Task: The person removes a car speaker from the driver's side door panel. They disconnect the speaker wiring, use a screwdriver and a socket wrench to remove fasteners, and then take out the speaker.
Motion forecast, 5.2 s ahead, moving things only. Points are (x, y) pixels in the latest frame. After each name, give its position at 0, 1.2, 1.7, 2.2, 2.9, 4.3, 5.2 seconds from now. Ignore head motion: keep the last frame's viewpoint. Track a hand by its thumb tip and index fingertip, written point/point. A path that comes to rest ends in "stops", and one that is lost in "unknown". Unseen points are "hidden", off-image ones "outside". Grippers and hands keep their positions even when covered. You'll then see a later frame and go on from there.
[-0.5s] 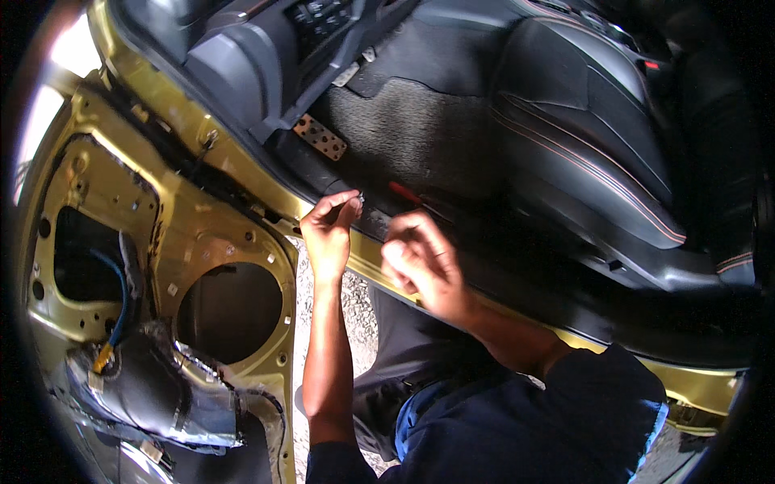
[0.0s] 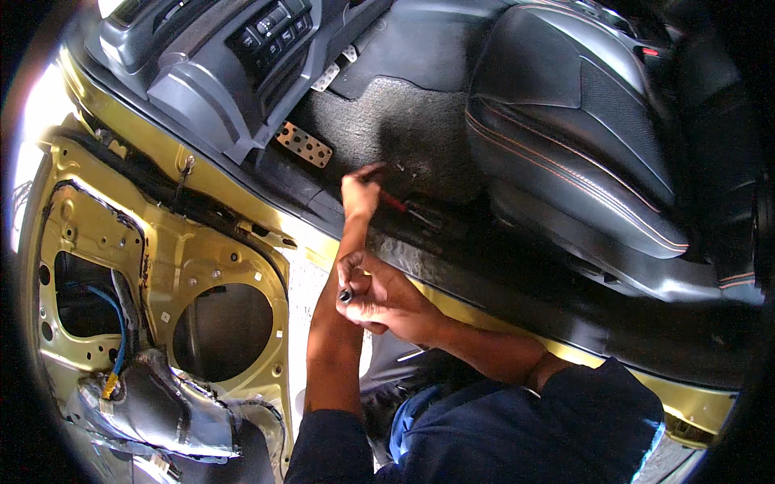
metal T-handle socket wrench: (361, 302) (154, 289) (138, 295) (131, 293) (122, 273) (89, 295) (64, 299)
left hand: (377, 174)/(380, 165) (119, 281)/(125, 263) (95, 284)/(101, 262) (85, 280)/(93, 259) (88, 275)/(90, 244) (59, 289)/(68, 255) (166, 365)/(149, 347)
right hand: (340, 300)/(343, 283) (223, 293)/(205, 282) (189, 303)/(172, 292) (173, 306)/(159, 295) (164, 286)/(147, 267) (106, 314)/(99, 295) (87, 315)/(98, 304)

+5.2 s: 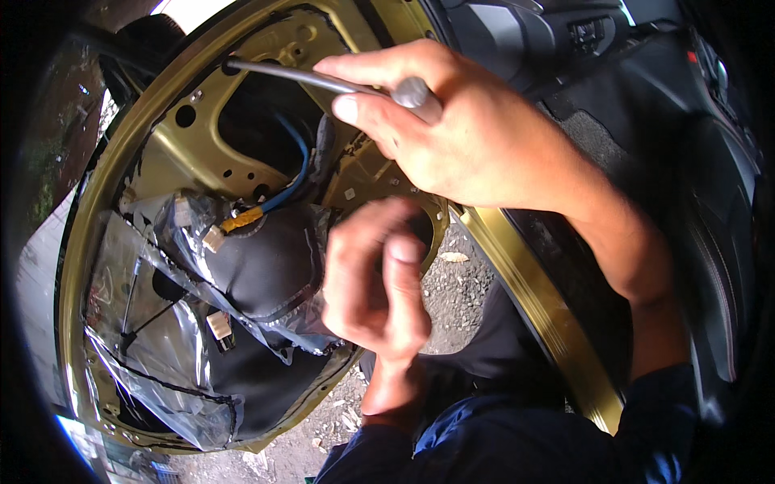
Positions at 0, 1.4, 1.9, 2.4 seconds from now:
metal T-handle socket wrench: (317, 80) (356, 108) (365, 153) hidden
left hand: (401, 230)/(387, 202) (386, 402)/(418, 385) unknown
right hand: (352, 115)/(360, 119) (402, 143)/(438, 153) (417, 174)/(427, 207) (395, 215)/(404, 211)

